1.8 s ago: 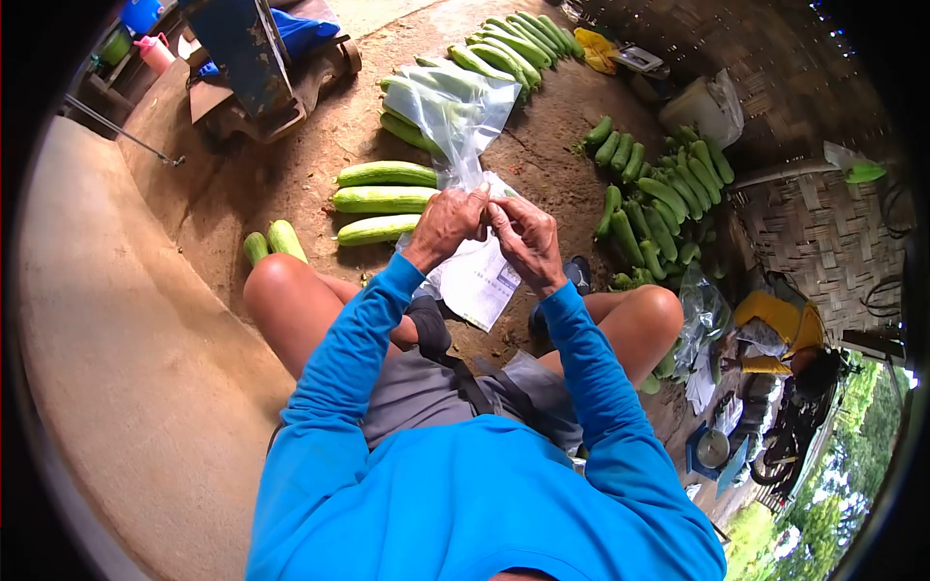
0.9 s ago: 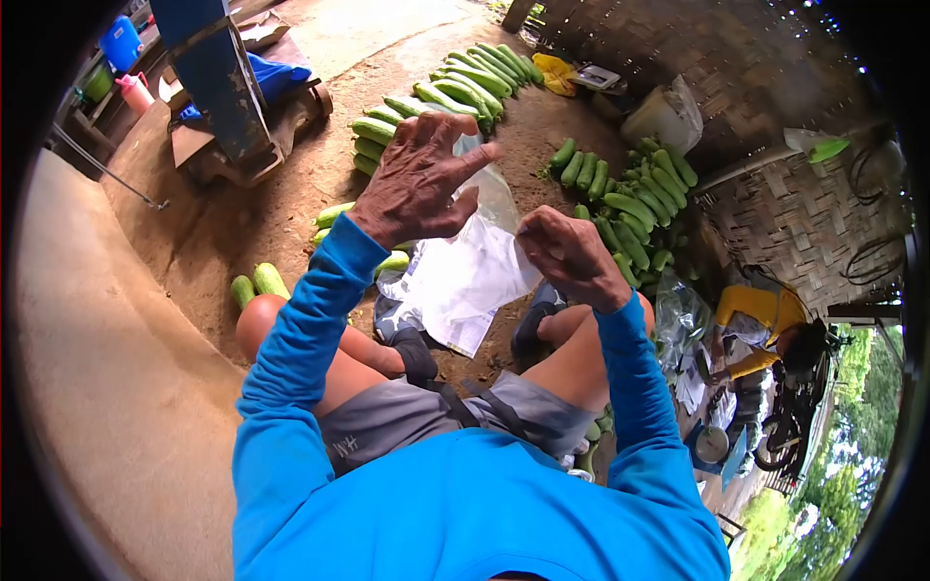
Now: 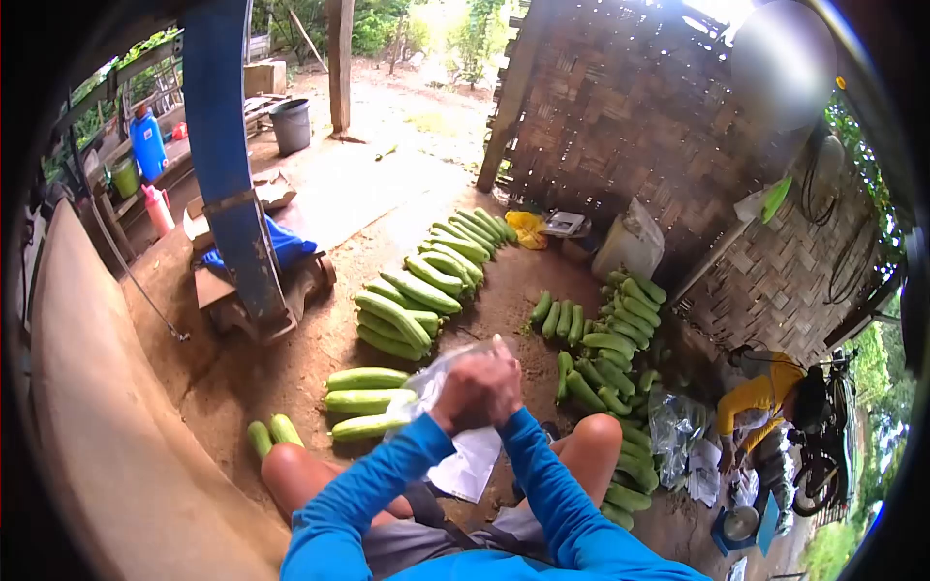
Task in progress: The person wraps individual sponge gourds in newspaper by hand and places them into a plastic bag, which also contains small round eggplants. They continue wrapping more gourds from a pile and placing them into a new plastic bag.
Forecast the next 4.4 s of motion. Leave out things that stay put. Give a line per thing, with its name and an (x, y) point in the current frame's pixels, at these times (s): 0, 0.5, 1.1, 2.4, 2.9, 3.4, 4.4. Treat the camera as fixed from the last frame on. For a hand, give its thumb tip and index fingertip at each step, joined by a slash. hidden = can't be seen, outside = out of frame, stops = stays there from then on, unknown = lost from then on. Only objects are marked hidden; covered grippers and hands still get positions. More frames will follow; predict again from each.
clear plastic bag: (443, 385) (460, 407) (486, 422) (476, 414) (467, 424) (465, 434) (463, 439)
left hand: (494, 362)/(490, 358) (470, 357)/(461, 357) (451, 370)/(444, 371) (450, 410)/(453, 402) (457, 447)/(441, 438) (453, 457)/(449, 445) (445, 424)/(451, 410)
right hand: (497, 336)/(475, 348) (501, 338)/(486, 353) (492, 393)/(493, 386) (513, 416)/(510, 407) (524, 451)/(522, 435) (511, 470)/(517, 448) (481, 439)/(490, 437)

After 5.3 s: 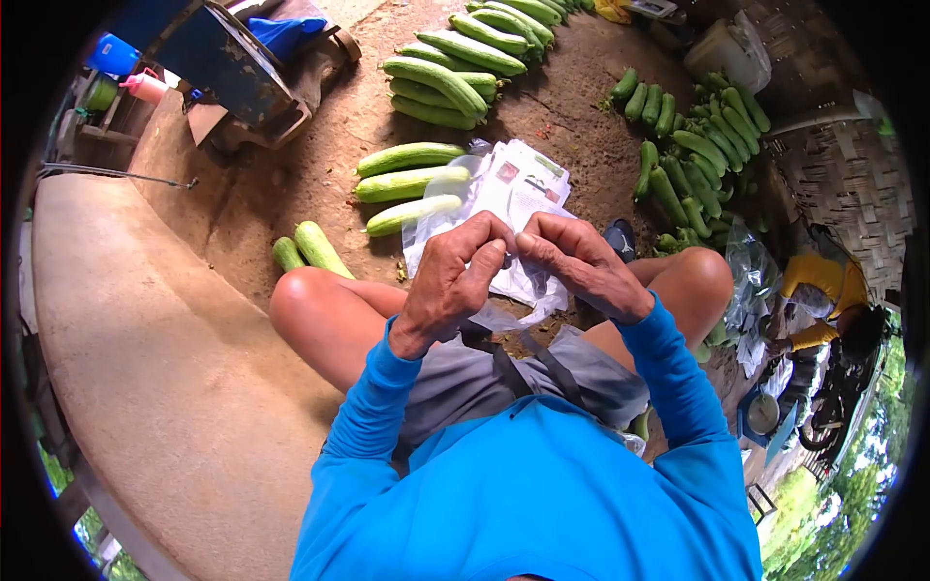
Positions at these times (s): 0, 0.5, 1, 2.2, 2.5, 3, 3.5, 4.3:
clear plastic bag: (487, 261) (493, 256) (499, 248) (546, 204) (585, 184) (566, 228) (522, 228) (579, 262)
left hand: (498, 241)/(503, 251) (432, 239)/(451, 246) (484, 235)/(475, 238) (428, 230)/(404, 248) (503, 246)/(474, 262) (506, 274)/(483, 288) (414, 213)/(383, 207) (497, 300)/(497, 320)
right hand: (523, 235)/(524, 260) (586, 182)/(569, 190) (555, 171)/(542, 182) (672, 160)/(687, 179) (691, 142)/(671, 127) (657, 168)/(648, 173) (617, 196)/(612, 216) (654, 186)/(668, 190)

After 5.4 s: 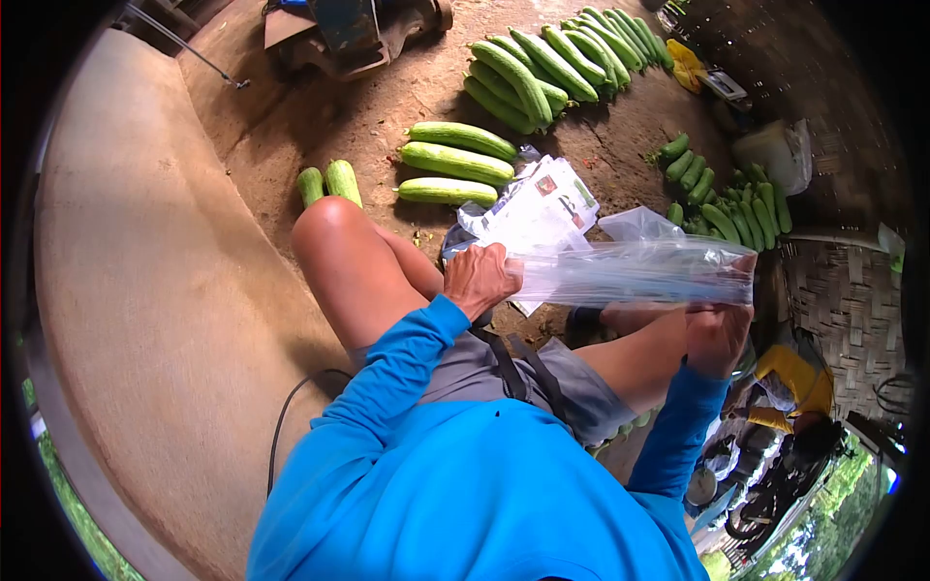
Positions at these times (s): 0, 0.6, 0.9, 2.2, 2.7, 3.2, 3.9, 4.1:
clear plastic bag: (632, 270) (566, 268) (650, 282) (558, 164) (583, 168) (564, 187) (648, 121) (654, 141)
left hand: (514, 256)/(494, 260) (471, 175)/(494, 173) (617, 354)/(612, 334) (514, 112)/(529, 92) (562, 123)/(559, 106) (546, 133)/(553, 118) (620, 12)/outside (546, 97)/(544, 81)
right hand: (739, 278)/(738, 254) (678, 330)/(678, 310) (757, 250)/(755, 235) (632, 174)/(642, 160) (635, 171)/(633, 174) (635, 184)/(642, 188) (734, 147)/(719, 151) (727, 204)/(724, 222)

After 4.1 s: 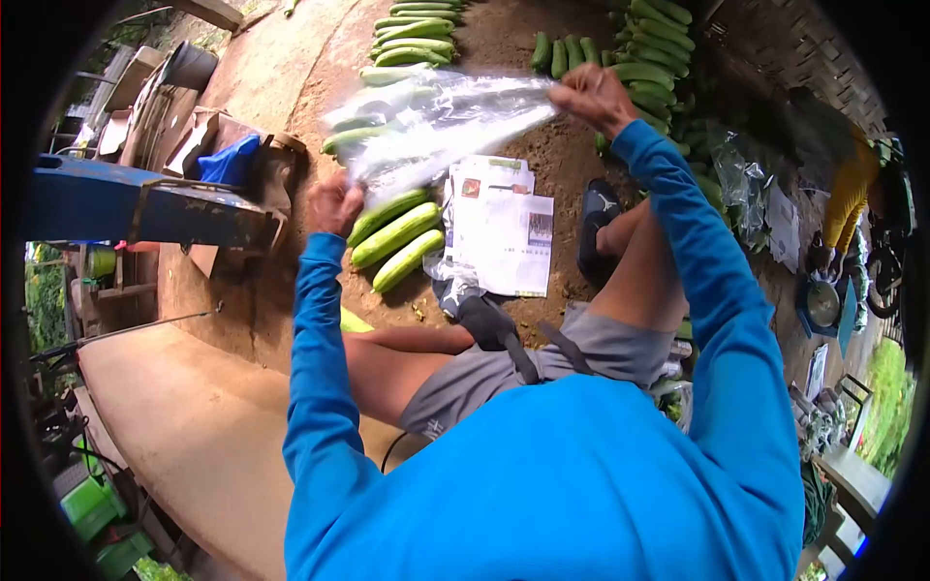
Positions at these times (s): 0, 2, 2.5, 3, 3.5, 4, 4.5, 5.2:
clear plastic bag: (436, 123) (438, 200) (477, 272) (423, 196) (433, 165) (528, 88) (564, 76) (593, 96)
left hand: (345, 187)/(337, 175) (388, 169)/(382, 158) (435, 239)/(435, 219) (418, 229)/(409, 221) (329, 182)/(340, 168) (449, 244)/(430, 251) (476, 246)/(446, 246) (486, 242)/(474, 240)
right hand: (550, 88)/(571, 102) (491, 133)/(497, 112) (512, 223)/(511, 204) (501, 191)/(501, 175) (563, 91)/(541, 90) (616, 9)/outside (648, 20)/(623, 12) (675, 34)/(659, 28)

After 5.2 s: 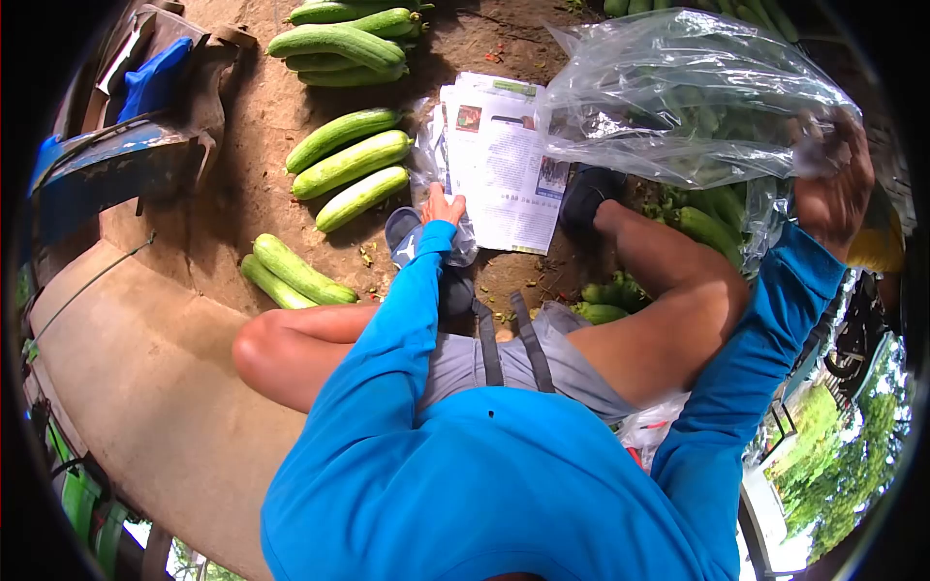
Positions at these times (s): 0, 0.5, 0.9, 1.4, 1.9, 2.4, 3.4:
clear plastic bag: (690, 99) (694, 110) (679, 109) (673, 100) (698, 109) (733, 125) (635, 61)
stack of newspaper sheets: (501, 164) (506, 164) (500, 156) (499, 151) (522, 133) (557, 22) (523, 56)
left hand: (462, 192)/(448, 182) (490, 165)/(467, 155) (490, 156)/(477, 151) (468, 168)/(440, 170) (496, 125)/(501, 141) (520, 8)/(522, 12) (285, 294)/(293, 288)
right hand: (850, 130)/(835, 101) (845, 127)/(826, 103) (838, 119)/(824, 104) (838, 113)/(822, 91) (850, 165)/(841, 148) (858, 187)/(849, 171) (820, 58)/(800, 30)

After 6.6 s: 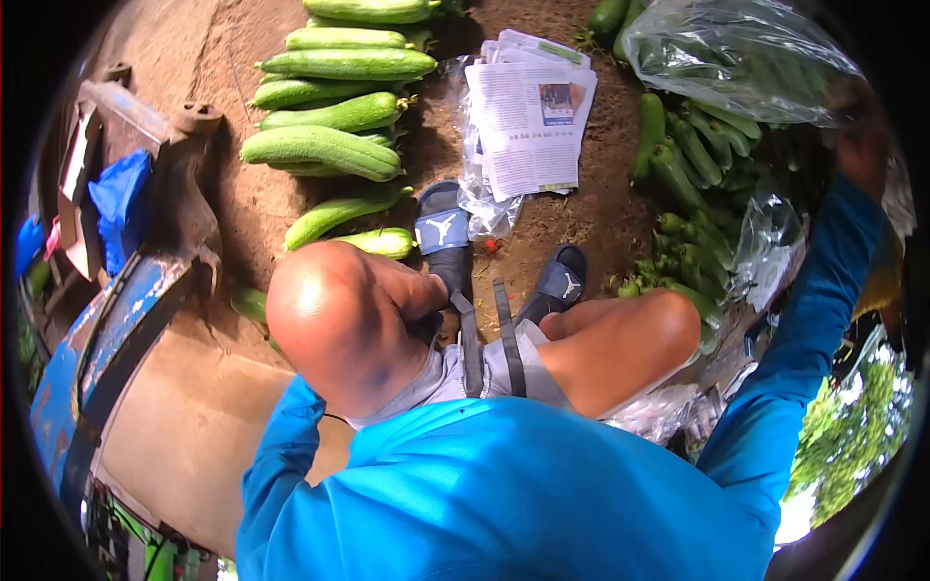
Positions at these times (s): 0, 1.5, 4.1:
clear plastic bag: (734, 58) (649, 376) (509, 524)
left hand: (451, 284)/(442, 292) (353, 297)/(365, 284) (167, 563)/(248, 546)

